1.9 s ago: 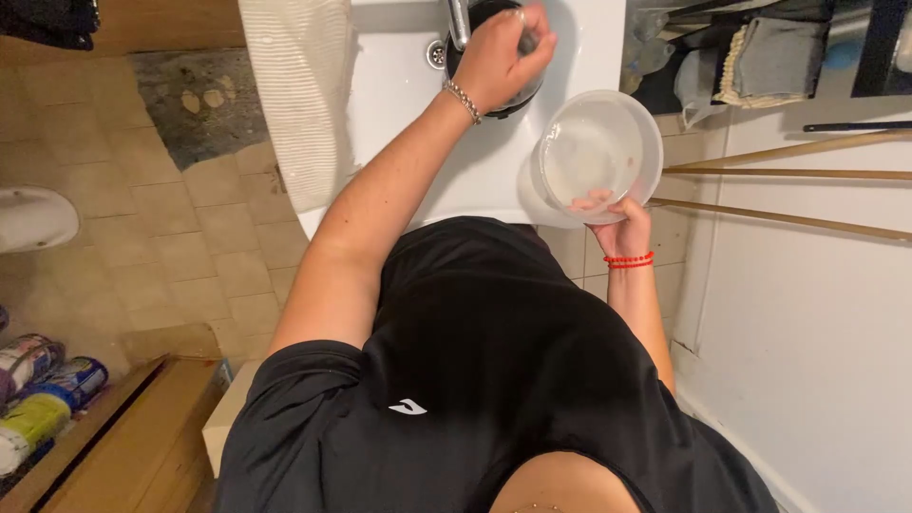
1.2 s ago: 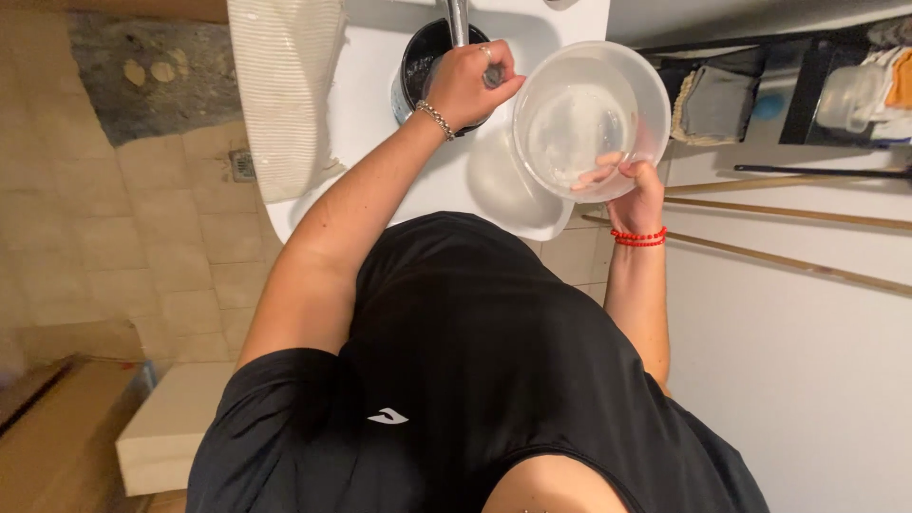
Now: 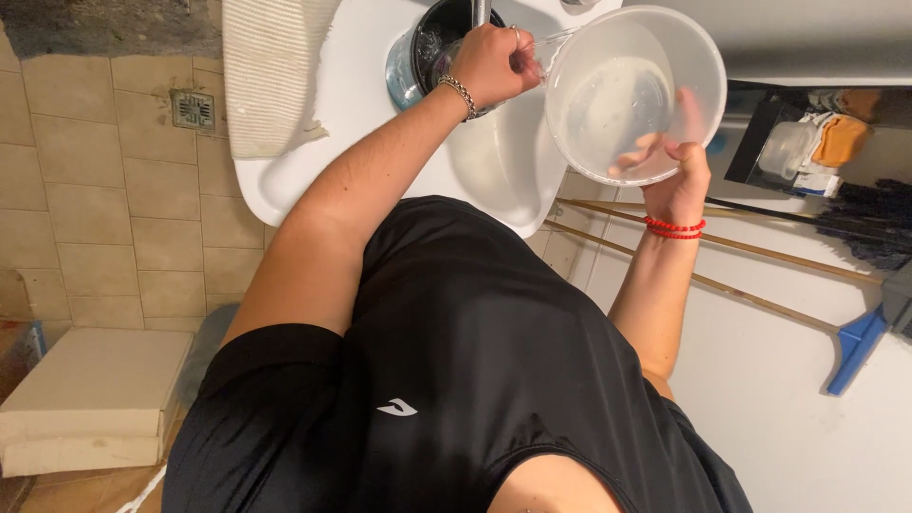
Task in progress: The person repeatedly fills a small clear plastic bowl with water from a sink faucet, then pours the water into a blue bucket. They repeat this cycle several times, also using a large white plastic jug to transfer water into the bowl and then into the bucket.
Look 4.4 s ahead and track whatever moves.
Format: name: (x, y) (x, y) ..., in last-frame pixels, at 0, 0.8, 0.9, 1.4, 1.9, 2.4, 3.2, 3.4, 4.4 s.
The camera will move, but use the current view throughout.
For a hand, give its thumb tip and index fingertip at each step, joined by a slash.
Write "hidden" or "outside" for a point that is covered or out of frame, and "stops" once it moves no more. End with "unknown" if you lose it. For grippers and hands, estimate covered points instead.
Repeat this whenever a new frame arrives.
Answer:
clear plastic bowl: (633, 98) (664, 93) (667, 91) (683, 85) (697, 76) (700, 71) (701, 62) (704, 58) (709, 51)
right hand: (668, 149)/(678, 87) (705, 143)/(714, 82) (710, 141)/(722, 80) (726, 134)/(745, 71) (739, 121)/(769, 57) (739, 113)/(778, 47) (747, 101)/(774, 36) (747, 96)/(788, 29) (754, 79)/(796, 20)

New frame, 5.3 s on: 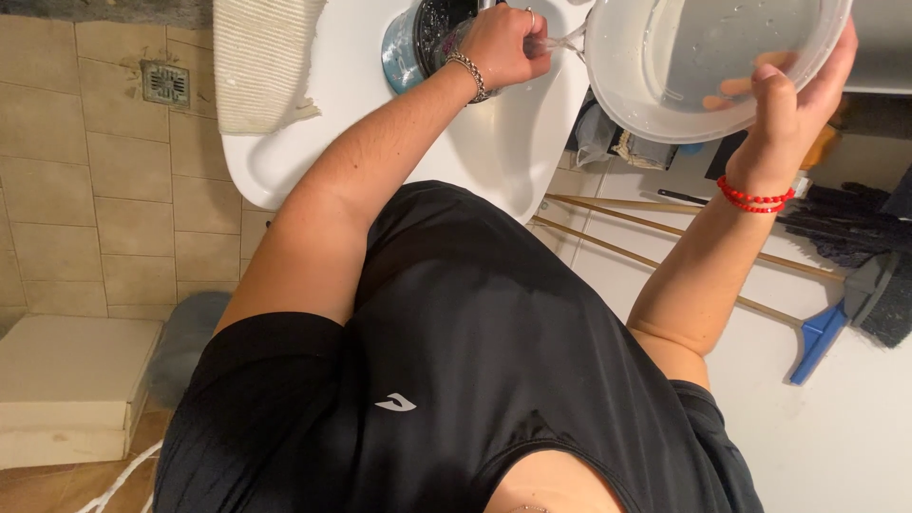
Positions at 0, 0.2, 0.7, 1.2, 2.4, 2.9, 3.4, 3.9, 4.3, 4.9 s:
clear plastic bowl: (717, 43) (710, 43) (689, 42) (675, 42) (646, 47) (645, 62) (529, 144) (477, 137) (432, 107) (449, 69)
clear plastic bottle with purple marking: (473, 51) (473, 52) (473, 52) (473, 52) (472, 51) (474, 54) (503, 57) (549, 60) (571, 71) (481, 91)
right hand: (765, 73)/(824, 3) (759, 71)/(822, 3) (731, 69)/(807, 0) (716, 67)/(797, 3) (649, 83)/(756, 8) (655, 93)/(742, 51) (560, 169)/(562, 167) (509, 158)/(515, 141) (480, 111)/(475, 105) (484, 65)/(497, 64)

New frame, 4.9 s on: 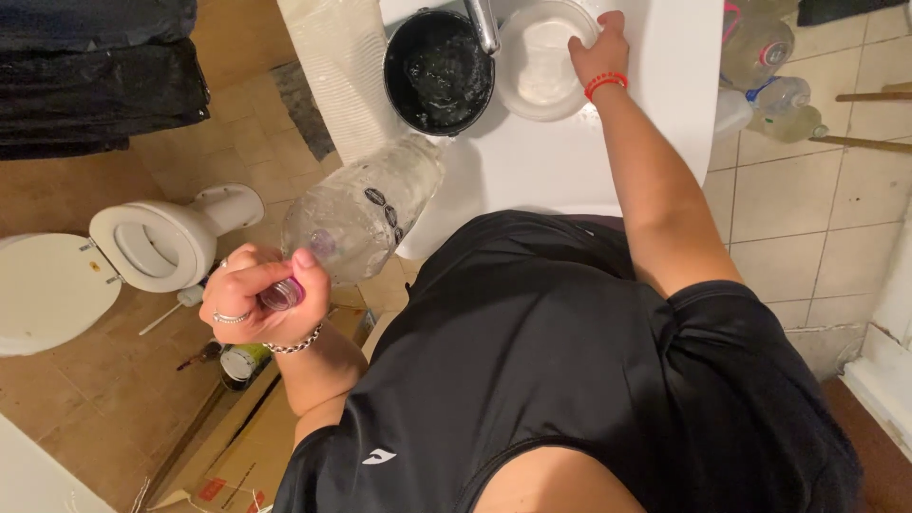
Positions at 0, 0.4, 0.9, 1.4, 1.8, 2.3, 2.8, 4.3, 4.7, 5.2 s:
blue bucket with black interior: (439, 73) (439, 73) (449, 80) (494, 156) (589, 194) (566, 237) (541, 206) (565, 240) (557, 249) (562, 258)
clear plastic bottle with purple marking: (363, 211) (352, 212) (321, 277) (330, 277) (467, 149) (507, 82) (518, 70) (546, 59) stops
left hand: (300, 245)/(282, 274) (291, 246)/(273, 275) (266, 295)/(261, 323) (315, 253)/(319, 275) (482, 109)/(475, 119) (569, 49)/(546, 64) (603, 27)/(586, 47) (620, 38)/(627, 35) (630, 27)/(632, 23) (650, 22)/(630, 28)
right hand: (577, 38)/(599, 23) (470, 147)/(475, 111) (447, 139)/(456, 135) (505, 208)/(526, 194) (613, 229)/(675, 224) (623, 279)/(712, 272) (594, 247)/(679, 236) (615, 272)/(716, 267) (607, 281)/(707, 280) (609, 287)/(713, 287)

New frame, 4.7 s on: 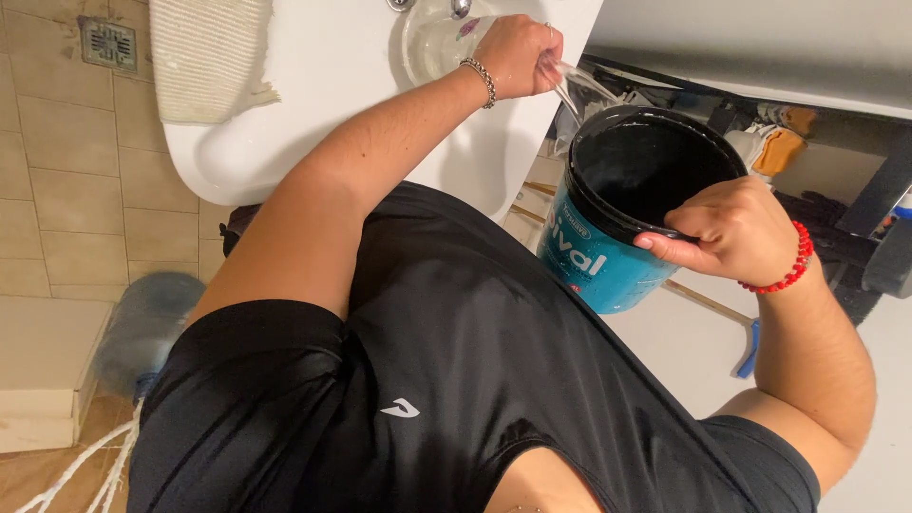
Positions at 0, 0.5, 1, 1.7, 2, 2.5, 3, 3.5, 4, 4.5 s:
blue bucket with black interior: (638, 208) (644, 215) (649, 218) (655, 219) (658, 221) (663, 224) stops
right hand: (641, 240)/(715, 244) (643, 245)/(719, 248) (647, 248)/(724, 248) (654, 245)/(730, 247) (657, 246)/(737, 246) (660, 250)/(741, 246) (664, 250)/(746, 244) (669, 248)/(753, 244) (670, 244)/(758, 239) (667, 242)/(754, 235)

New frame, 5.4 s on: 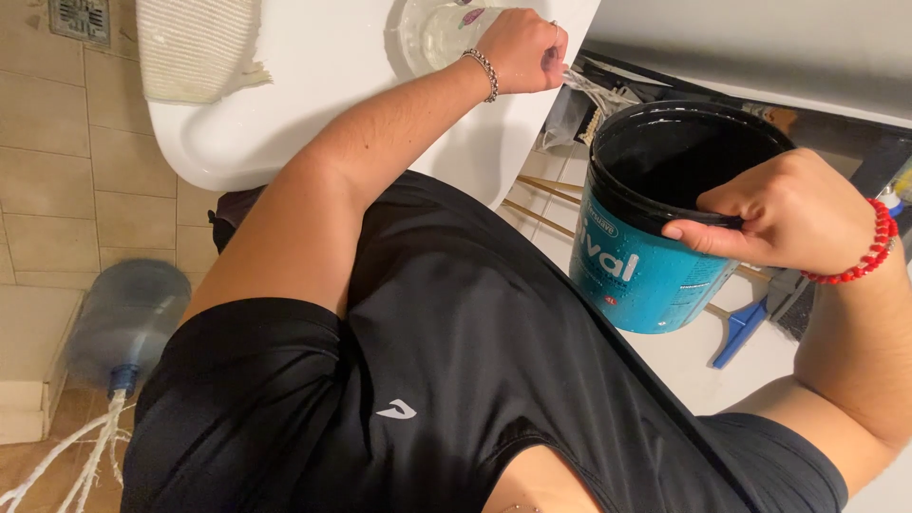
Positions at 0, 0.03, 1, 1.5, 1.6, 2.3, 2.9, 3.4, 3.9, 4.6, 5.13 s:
blue bucket with black interior: (674, 217) (674, 217) (674, 206) (670, 207) (668, 205) (662, 202) (626, 179) (584, 158) (550, 94) (470, 57) (470, 22)
clear plastic bottle with purple marking: (475, 38) (474, 39) (473, 39) (474, 41) (473, 42) (472, 43) (469, 42) (457, 47) (426, 63) (354, 67) (499, 90)
left hand: (556, 68)/(552, 68) (556, 67)/(552, 68) (551, 71)/(549, 71) (551, 74)/(550, 73) (550, 74)/(548, 75) (553, 71)/(549, 71) (549, 70)/(545, 68) (494, 94)/(493, 91) (406, 97)/(396, 106) (320, 106)/(298, 127) (481, 101)/(470, 115)
right hand: (675, 239)/(755, 233) (675, 239)/(756, 232) (674, 224)/(762, 215) (667, 222)/(755, 211) (666, 221)/(755, 210) (654, 213)/(739, 201) (616, 218)/(690, 203) (548, 196)/(593, 220) (489, 130)/(518, 151) (427, 107)/(450, 115) (443, 94)/(456, 75)

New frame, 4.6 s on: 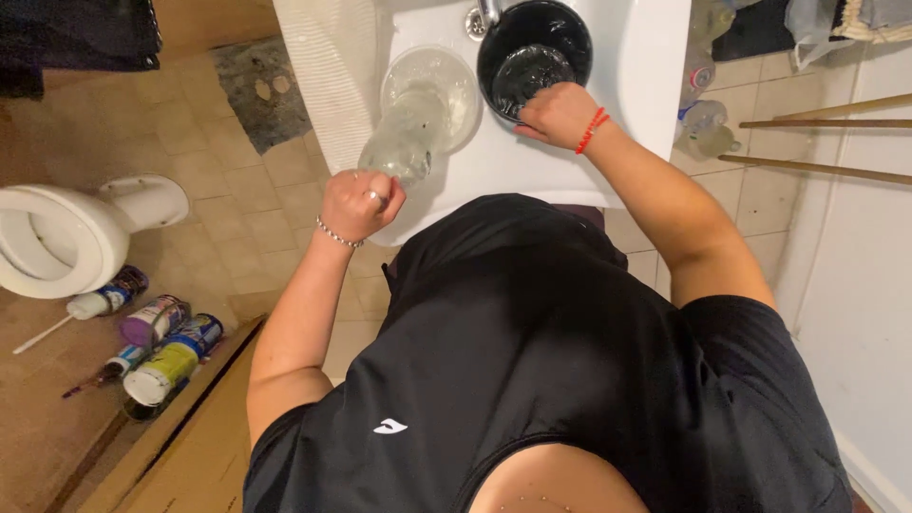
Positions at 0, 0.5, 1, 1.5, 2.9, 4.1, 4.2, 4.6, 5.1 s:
clear plastic bowl: (430, 97) (430, 97) (430, 97) (430, 97) (430, 97) (430, 97) (430, 97) (441, 98) (532, 149)
blue bucket with black interior: (534, 63) (517, 32) stops
clear plastic bottle with purple marking: (402, 140) (441, 121) (809, 82) (904, 41) hidden hidden hidden hidden hidden
clear plastic bottle with blue label: hidden hidden hidden hidden (736, 118) (320, 320) (311, 332) (311, 322) (396, 156)
left hand: (391, 176)/(374, 197) (421, 140)/(404, 158) (809, 133)/(815, 134) (873, 44)/(887, 37) (688, 61)/(722, 27) (293, 389)/(255, 344) (285, 399)/(251, 364) (285, 379)/(265, 356) (427, 184)/(406, 162)
right hand: (514, 126)/(541, 122) (512, 111)/(515, 90) (668, 195)/(671, 190) (648, 213)/(645, 213) (710, 126)/(722, 129) (456, 104)/(466, 112) (445, 102)/(460, 106) (458, 115)/(465, 102) (564, 164)/(570, 135)

